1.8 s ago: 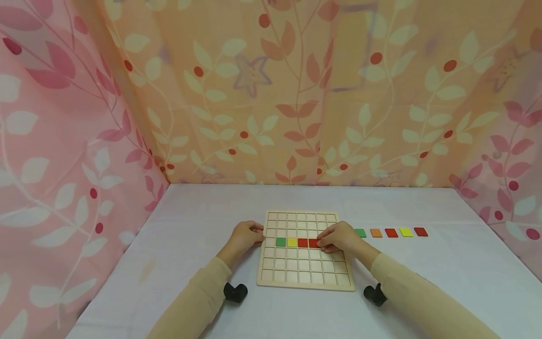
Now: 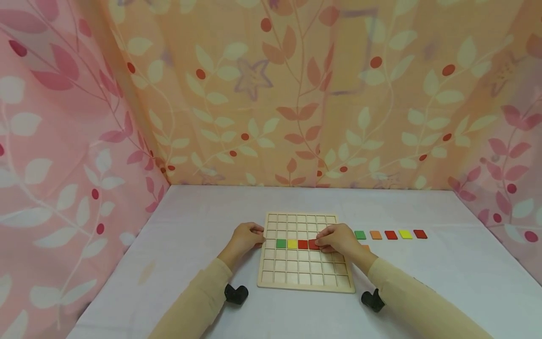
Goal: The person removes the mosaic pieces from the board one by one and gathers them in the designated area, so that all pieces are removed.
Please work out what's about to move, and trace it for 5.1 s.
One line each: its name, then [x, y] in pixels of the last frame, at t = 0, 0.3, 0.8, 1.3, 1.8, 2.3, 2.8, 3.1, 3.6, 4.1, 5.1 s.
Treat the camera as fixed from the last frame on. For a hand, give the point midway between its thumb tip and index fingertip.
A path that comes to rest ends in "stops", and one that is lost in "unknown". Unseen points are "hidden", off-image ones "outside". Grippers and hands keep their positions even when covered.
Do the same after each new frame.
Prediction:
red square tile: [313, 245] [315, 243] [334, 243] [353, 245] [368, 247] [379, 246] [381, 248] [382, 248] [382, 250] [382, 250] hidden
right hand: [315, 243] [316, 241] [336, 240] [356, 243] [372, 245] [381, 244] [384, 245] [384, 245] [385, 245] [387, 246] [341, 239]

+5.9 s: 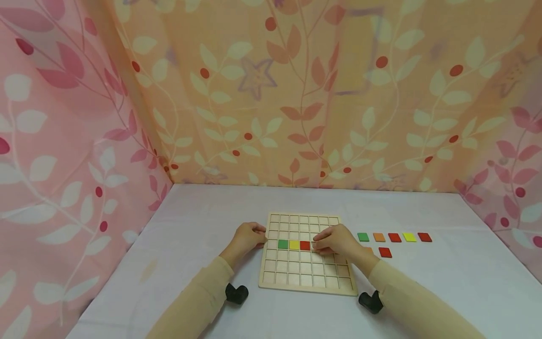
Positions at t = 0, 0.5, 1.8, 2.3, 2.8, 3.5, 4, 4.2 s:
red square tile: [305, 246] [305, 246] [304, 245] [305, 244] [319, 244] [352, 245] [374, 246] [382, 246]
right hand: [312, 246] [307, 246] [306, 243] [305, 241] [320, 240] [354, 243] [378, 243] [384, 244]

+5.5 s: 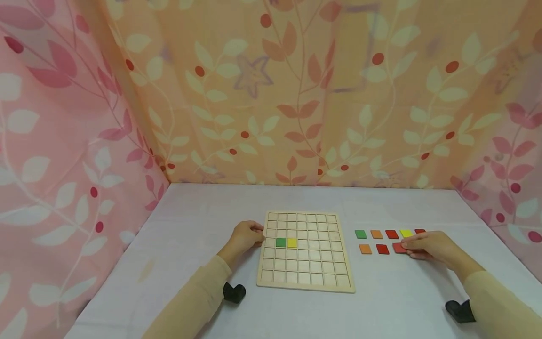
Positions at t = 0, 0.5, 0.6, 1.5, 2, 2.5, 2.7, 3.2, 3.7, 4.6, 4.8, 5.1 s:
right hand: [403, 244] [403, 244] [403, 244] [365, 233] [324, 238] [307, 243] [300, 244] [296, 244] stops

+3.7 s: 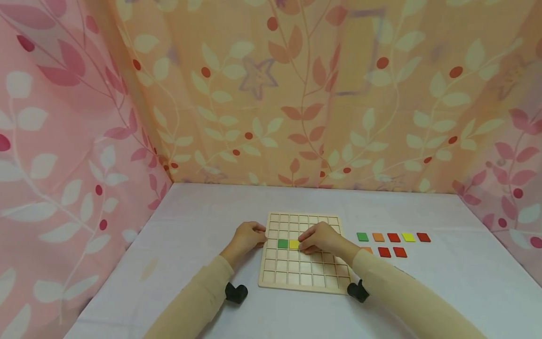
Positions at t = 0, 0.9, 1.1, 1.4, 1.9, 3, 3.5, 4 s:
yellow square tile: [294, 245] [293, 244] [294, 244] [293, 244] [293, 243] [351, 241] [371, 243] [392, 243]
right hand: [297, 246] [296, 242] [296, 242] [295, 242] [294, 242] [353, 240] [373, 241] [396, 242]

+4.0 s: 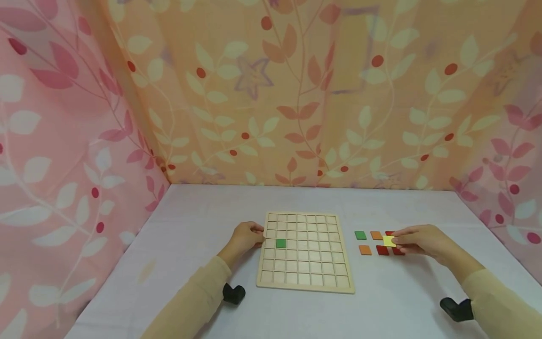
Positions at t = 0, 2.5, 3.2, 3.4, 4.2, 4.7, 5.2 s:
yellow square tile: [389, 241] [413, 249] stops
right hand: [393, 240] [408, 232] [328, 232] [320, 233] [292, 241] [285, 242] [283, 243]

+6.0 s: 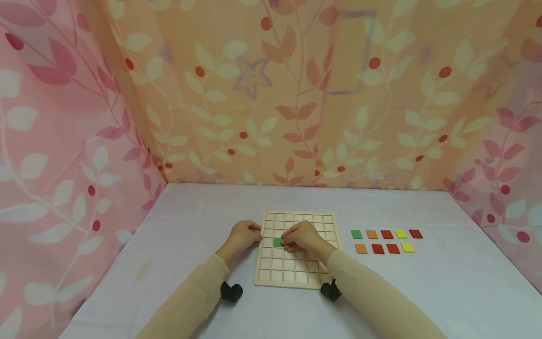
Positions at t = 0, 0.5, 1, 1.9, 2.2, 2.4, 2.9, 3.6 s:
green square tile: [278, 242] [277, 241] [278, 241] [322, 237] [337, 237] [345, 237] [360, 238] [384, 239]
right hand: [280, 242] [279, 240] [278, 238] [325, 235] [339, 235] [348, 235] [362, 236] [386, 237]

